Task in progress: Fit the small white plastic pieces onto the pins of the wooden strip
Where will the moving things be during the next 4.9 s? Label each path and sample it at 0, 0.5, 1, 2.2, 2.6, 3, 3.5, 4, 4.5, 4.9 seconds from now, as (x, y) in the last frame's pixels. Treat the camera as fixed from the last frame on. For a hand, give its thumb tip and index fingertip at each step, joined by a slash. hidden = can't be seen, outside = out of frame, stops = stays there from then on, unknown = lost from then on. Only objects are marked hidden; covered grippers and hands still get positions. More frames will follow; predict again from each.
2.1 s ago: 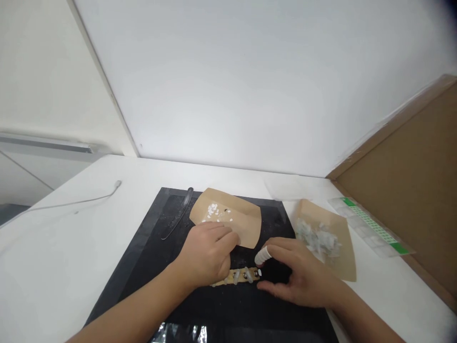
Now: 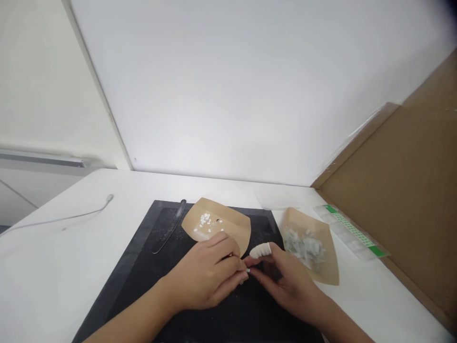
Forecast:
small metal piece with white insert: (248, 271) hidden hidden (243, 263) (241, 263) (239, 267) (240, 271) (244, 271) (247, 272) (246, 274)
left hand: (243, 273)/(246, 273) (246, 277)/(250, 275) (246, 274)/(248, 275) (238, 264)/(247, 262) (236, 261)/(233, 275) (235, 263)/(230, 278) (235, 271)/(231, 280) (240, 273)/(242, 276) (245, 275)/(245, 273) (243, 272)/(246, 279)
right hand: (251, 270)/(250, 264) (251, 273)/(250, 269) (252, 276)/(255, 276) (244, 264)/(252, 266) (242, 268)/(253, 273) (241, 272)/(252, 276) (241, 275)/(252, 274) (247, 279)/(253, 271) (246, 282)/(260, 274) (250, 278)/(257, 282)

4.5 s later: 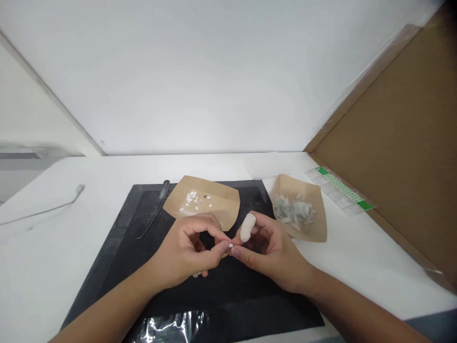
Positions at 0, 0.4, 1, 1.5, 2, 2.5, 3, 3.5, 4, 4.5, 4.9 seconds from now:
small metal piece with white insert: (231, 246) (231, 247) (231, 250) (228, 252) (227, 253) (216, 221) (221, 216) (220, 217) (213, 221) (211, 224) (211, 226)
left hand: (228, 249)/(230, 246) (228, 246)/(229, 253) (225, 250)/(230, 251) (224, 246)/(228, 253) (223, 247)/(226, 254) (211, 225)/(217, 217) (212, 227)/(223, 215) (213, 216)/(221, 217) (207, 223)/(215, 222) (209, 225)/(210, 232) (208, 227)/(208, 234)
right hand: (229, 257)/(245, 245) (237, 250)/(243, 253) (234, 248)/(242, 231) (231, 250)/(239, 241) (230, 252)/(233, 246) (224, 219)/(231, 220) (229, 218)/(234, 218) (228, 221)/(230, 224) (223, 226)/(220, 229) (220, 228)/(224, 235) (219, 227)/(225, 235)

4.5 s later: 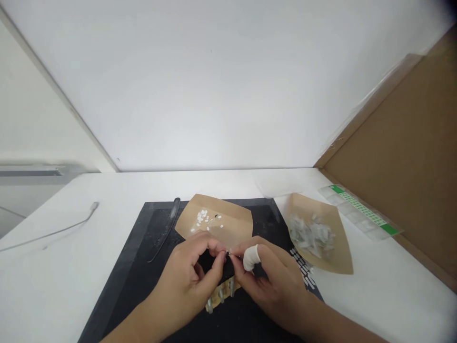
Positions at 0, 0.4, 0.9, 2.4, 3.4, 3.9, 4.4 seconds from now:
left hand: (225, 254)/(226, 261) (224, 256)/(224, 264) (227, 255)/(225, 263) (225, 267)/(231, 264) (222, 264)/(228, 265) stops
right hand: (237, 257)/(243, 267) (236, 256)/(243, 266) (234, 259)/(237, 256) (241, 268)/(242, 278) (238, 271)/(242, 283) (235, 265)/(243, 277) (233, 262)/(235, 261)

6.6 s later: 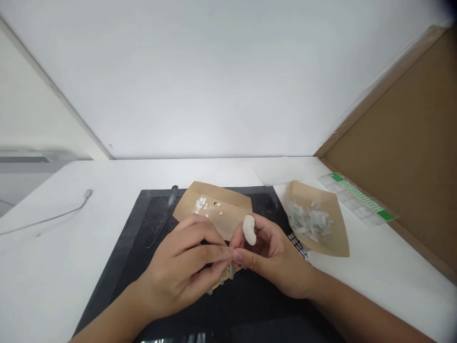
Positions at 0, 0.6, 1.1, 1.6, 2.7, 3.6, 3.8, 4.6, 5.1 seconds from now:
small metal piece with white insert: (231, 257) (234, 256) (232, 248) (230, 246) (229, 245) (233, 247) (233, 246) (229, 262) (230, 253)
left hand: (226, 253)/(238, 257) (223, 256)/(236, 258) (221, 253)/(234, 247) (218, 249)/(231, 243) (222, 248)/(230, 248) (229, 246)/(233, 254) (227, 246)/(235, 247) (224, 262)/(231, 263) (227, 258)/(227, 250)
right hand: (232, 260)/(238, 245) (235, 271)/(242, 255) (235, 255)/(236, 250) (231, 250)/(238, 249) (233, 255)/(238, 250) (237, 248)/(238, 248) (238, 248)/(238, 249) (233, 266)/(237, 262) (240, 260)/(244, 277)

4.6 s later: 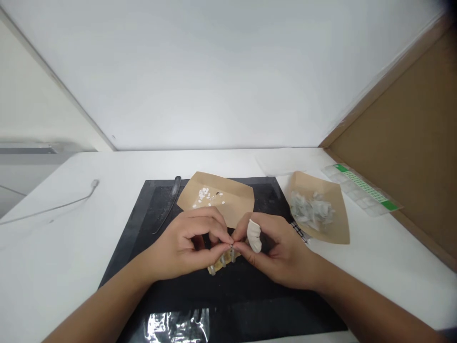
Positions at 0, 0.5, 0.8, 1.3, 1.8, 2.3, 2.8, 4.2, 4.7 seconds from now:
small metal piece with white insert: (232, 246) (233, 238) (235, 236) (235, 232) (234, 230) (234, 230) (233, 229) (233, 236) (236, 235)
left hand: (227, 245)/(234, 246) (230, 242)/(230, 235) (233, 250)/(234, 242) (228, 235)/(231, 236) (223, 238)/(233, 228) (225, 234)/(235, 229) (226, 235)/(233, 228) (228, 236)/(233, 240) (232, 238)/(239, 233)
right hand: (236, 249)/(240, 246) (243, 244)/(247, 259) (258, 252)/(245, 262) (237, 245)/(240, 235) (241, 234)/(244, 234) (243, 232)/(246, 237) (241, 232)/(247, 238) (234, 246)/(249, 229) (232, 247)/(248, 228)

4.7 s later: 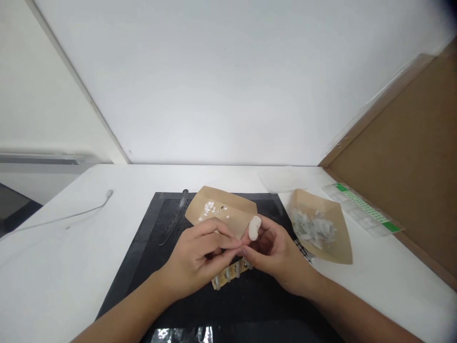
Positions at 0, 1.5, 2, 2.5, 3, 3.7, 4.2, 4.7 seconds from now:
left hand: (237, 251)/(244, 246) (230, 252)/(246, 238) (232, 249)/(243, 245) (231, 247)/(240, 241) (230, 244)/(241, 242) (229, 244)/(237, 244) (230, 248)/(237, 246) (231, 248)/(238, 245)
right hand: (238, 258)/(252, 241) (242, 245)/(248, 243) (241, 248)/(246, 245) (239, 251)/(251, 248) (242, 247)/(251, 249) (242, 247)/(247, 253) (241, 247)/(246, 244) (243, 246)/(242, 253)

